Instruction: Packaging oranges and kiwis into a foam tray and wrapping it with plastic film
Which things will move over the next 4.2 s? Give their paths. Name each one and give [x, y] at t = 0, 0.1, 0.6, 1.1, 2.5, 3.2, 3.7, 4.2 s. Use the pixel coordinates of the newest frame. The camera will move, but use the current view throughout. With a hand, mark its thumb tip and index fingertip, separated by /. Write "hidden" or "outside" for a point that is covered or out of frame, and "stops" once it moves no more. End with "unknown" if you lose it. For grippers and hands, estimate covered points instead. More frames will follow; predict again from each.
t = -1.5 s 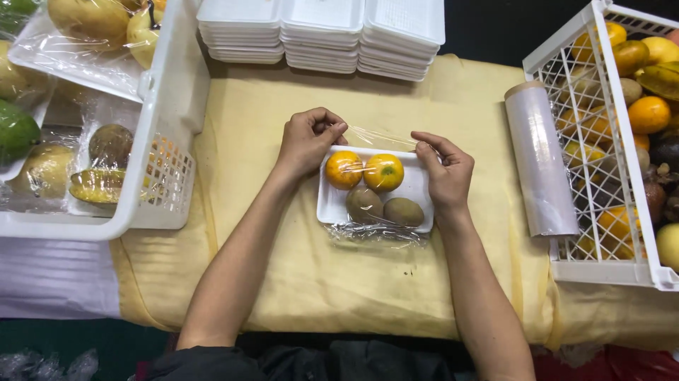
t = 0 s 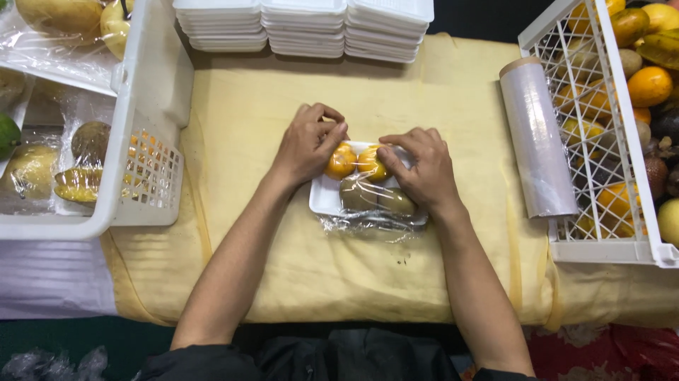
white foam tray with oranges and kiwis: [368, 184] [368, 184] [368, 184] [368, 184] [371, 181] [373, 176] [373, 160] [330, 183]
clear plastic film sheet: [369, 190] [370, 188] [371, 189] [371, 189] [371, 179] [374, 174] [374, 158] [325, 181]
left hand: [344, 125]/[341, 138] [345, 126]/[341, 126] [327, 232]/[344, 224] [332, 224]/[337, 225] [351, 211]/[337, 212] [345, 203]/[315, 160] [336, 174]/[310, 131] [268, 193]/[265, 162]
right hand: [380, 149]/[383, 142] [381, 148]/[386, 137] [442, 206]/[411, 206] [415, 232]/[408, 233] [424, 209]/[418, 201] [423, 209]/[442, 169] [436, 193]/[453, 152] [425, 196]/[424, 153]

